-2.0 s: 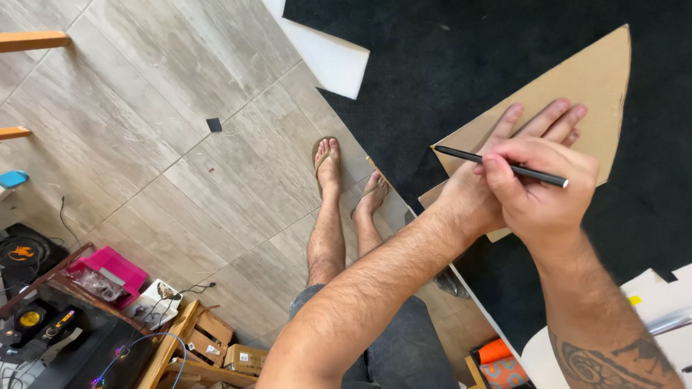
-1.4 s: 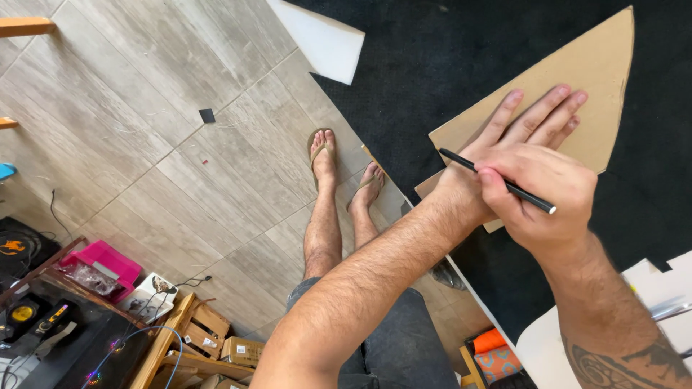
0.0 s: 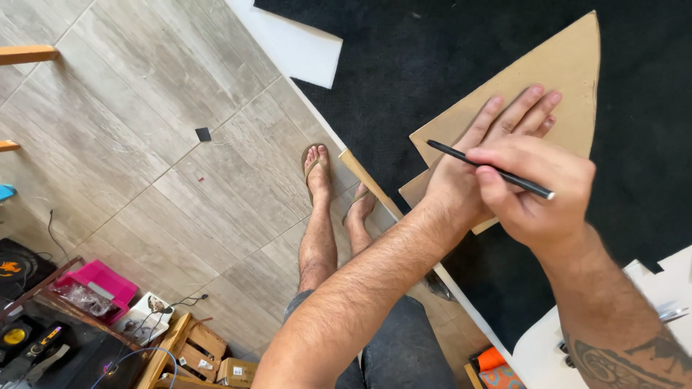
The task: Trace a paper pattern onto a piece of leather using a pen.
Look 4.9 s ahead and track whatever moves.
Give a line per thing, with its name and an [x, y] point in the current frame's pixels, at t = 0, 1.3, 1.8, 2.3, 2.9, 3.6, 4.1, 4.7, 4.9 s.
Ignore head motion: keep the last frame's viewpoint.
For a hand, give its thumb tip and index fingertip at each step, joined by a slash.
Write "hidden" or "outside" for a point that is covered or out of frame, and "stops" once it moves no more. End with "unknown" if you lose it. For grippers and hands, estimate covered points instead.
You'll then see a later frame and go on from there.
black pen: [490, 169] [479, 179] [495, 176] [494, 179] [467, 195] [463, 202] [458, 209] [557, 244] [496, 261]
left hand: [530, 168]/[550, 112] [534, 175]/[554, 117] [537, 170]/[557, 111] [542, 171]/[560, 111] [529, 171]/[559, 111] [522, 167]/[561, 111] [524, 163]/[565, 114] [466, 141]/[486, 131] [450, 173]/[500, 138]
right hand: [485, 161]/[480, 147] [468, 165]/[463, 161] [478, 171]/[473, 168] [487, 165]/[479, 163] [459, 184]/[454, 180] [453, 190]/[450, 187] [450, 196]/[445, 194] [582, 251]/[556, 242] [490, 247]/[501, 242]

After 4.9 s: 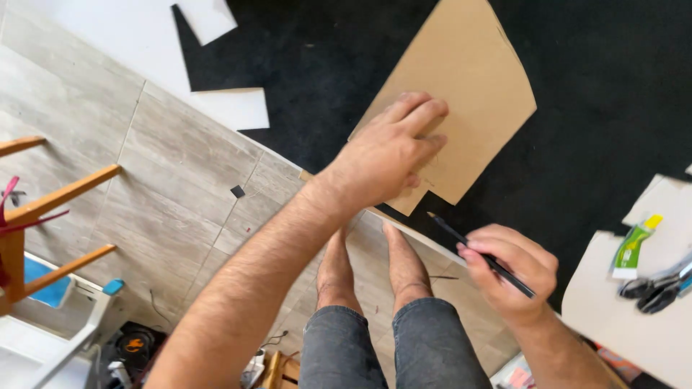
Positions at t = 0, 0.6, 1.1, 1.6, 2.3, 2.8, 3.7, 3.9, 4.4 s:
black pen: [481, 255] [466, 252] [466, 257] [423, 234] [423, 236] [510, 267] [490, 258] [491, 258] [504, 224]
left hand: [414, 185]/[444, 140] [408, 201]/[462, 137] [406, 190]/[465, 141] [403, 196]/[464, 142] [405, 196]/[466, 144] [412, 197]/[450, 171] [437, 210]/[437, 207] [443, 213]/[439, 208] [442, 212]/[463, 195]
right hand: [471, 242]/[479, 235] [455, 241]/[460, 238] [448, 243]/[455, 240] [414, 228]/[424, 222] [414, 231]/[424, 225] [492, 257]/[499, 248] [470, 239]/[476, 238] [473, 241]/[478, 240] [474, 218]/[478, 214]

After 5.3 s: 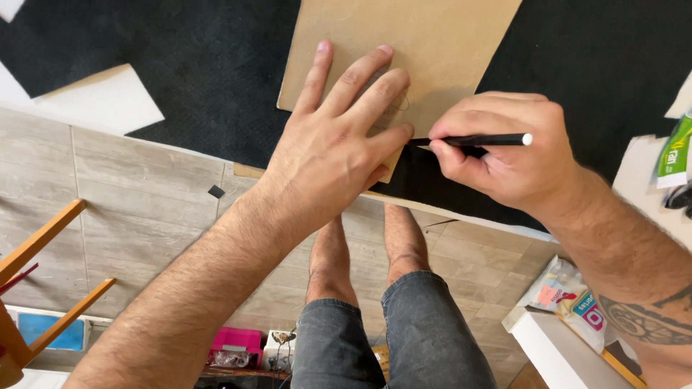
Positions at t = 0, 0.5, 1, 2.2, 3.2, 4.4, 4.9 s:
black pen: [470, 140] [481, 147] [466, 159] [462, 116] [509, 242] outside outside
tan and cream paper pattern: [395, 45] [395, 45] [395, 45] [395, 45] [395, 45] hidden outside
left hand: [384, 161]/[400, 133] [386, 150]/[410, 121] [383, 166]/[416, 133] [382, 170]/[402, 145] [351, 136]/[271, 34] unknown
right hand: [435, 141]/[441, 134] [453, 149]/[458, 142] [450, 160]/[451, 150] [463, 118]/[470, 107] [521, 237]/[527, 246] outside outside

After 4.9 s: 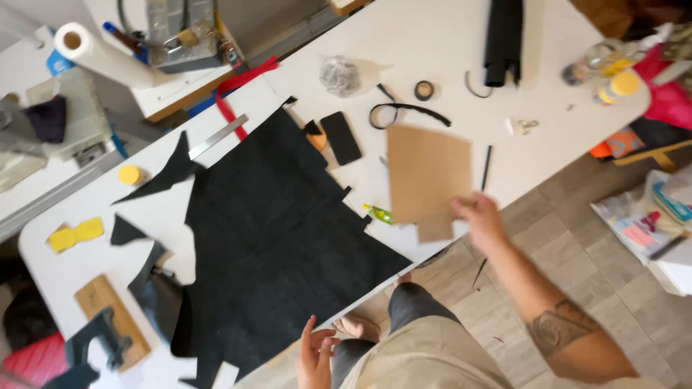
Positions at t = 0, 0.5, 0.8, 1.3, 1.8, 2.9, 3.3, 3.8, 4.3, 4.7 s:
tan and cream paper pattern: [429, 179] [551, 171] [551, 171] [551, 171] [551, 171] [551, 171] [551, 171] [551, 171] [544, 155] [549, 169]
large black-handled scissors: [416, 192] [416, 192] [416, 192] [463, 193] [390, 276] [382, 329] [421, 242] [457, 200] stops
large black leather piece: [272, 236] [272, 236] [272, 236] [272, 236] [307, 178] [276, 182] [276, 182] [276, 182] [276, 182] [304, 170]
left hand: [328, 338]/[316, 318] outside outside outside [216, 243]/[189, 220] [194, 238]/[170, 229] [243, 284]/[228, 279] [260, 286]/[266, 284] [302, 267]/[283, 280] [294, 256]/[278, 269]
right hand: [456, 206]/[456, 202] [481, 224]/[497, 212] [469, 226]/[486, 212] [461, 216]/[477, 204] [405, 302]/[406, 287] [399, 351]/[414, 343] [435, 272]/[451, 265] [489, 197]/[507, 194] [548, 164]/[556, 173] [546, 158]/[548, 163]

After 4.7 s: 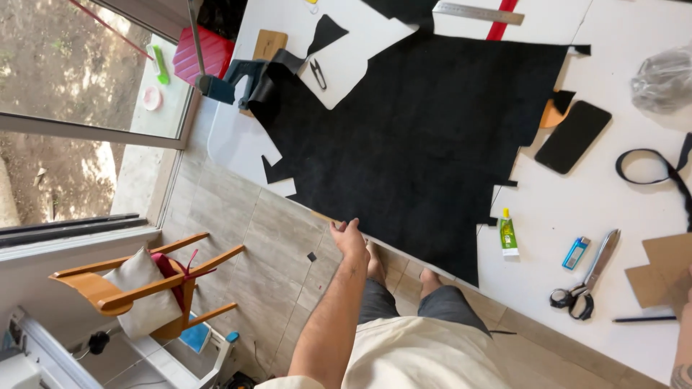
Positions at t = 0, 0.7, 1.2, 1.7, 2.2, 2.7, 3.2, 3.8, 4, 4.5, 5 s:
tan and cream paper pattern: [665, 268] [675, 252] outside [498, 97] [428, 77] [426, 79] [418, 81] [423, 88] [424, 89] [451, 92] [443, 124]
large black leather piece: [411, 146] [399, 143] [374, 159] [379, 138] [365, 129] [360, 131] [353, 132] [349, 132] [349, 133] [360, 125] [353, 100]
left hand: [356, 219]/[334, 220] [328, 208]/[326, 207] [330, 226]/[314, 219] [323, 210]/[310, 204] [327, 222]/[315, 216] [330, 223]/[321, 217] [331, 226]/[324, 219] [333, 225]/[328, 219] [334, 224]/[329, 220] [362, 220]/[363, 221] [269, 103]/[263, 80]
right hand: [672, 257]/[669, 261] outside outside [524, 130]/[523, 111] [419, 125]/[419, 106] [408, 118]/[414, 105] [397, 126]/[411, 102] [442, 108]/[478, 79] [452, 103]/[480, 81] [481, 122]/[485, 109] [475, 155]/[478, 145]

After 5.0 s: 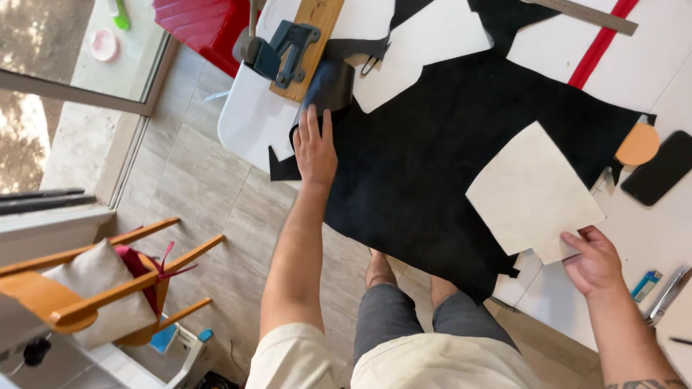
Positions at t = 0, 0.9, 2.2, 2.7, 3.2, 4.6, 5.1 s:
tan and cream paper pattern: [533, 192] [492, 234] [637, 184] [374, 167] [363, 152] [361, 144] [361, 144]
large black leather piece: [449, 162] [468, 177] [512, 188] [512, 176] [510, 169] [517, 178] [499, 172]
left hand: [325, 136]/[325, 109] [293, 82]/[293, 92] [308, 125]/[299, 118] [306, 116]/[298, 104] [309, 141]/[303, 130] [311, 141]/[302, 132] [312, 147]/[301, 129]
right hand: [567, 237]/[570, 225] [510, 268]/[513, 265] [657, 245]/[669, 231] [405, 207]/[406, 197] [394, 183]/[397, 182] [440, 173]/[438, 180] [383, 208]/[402, 178]

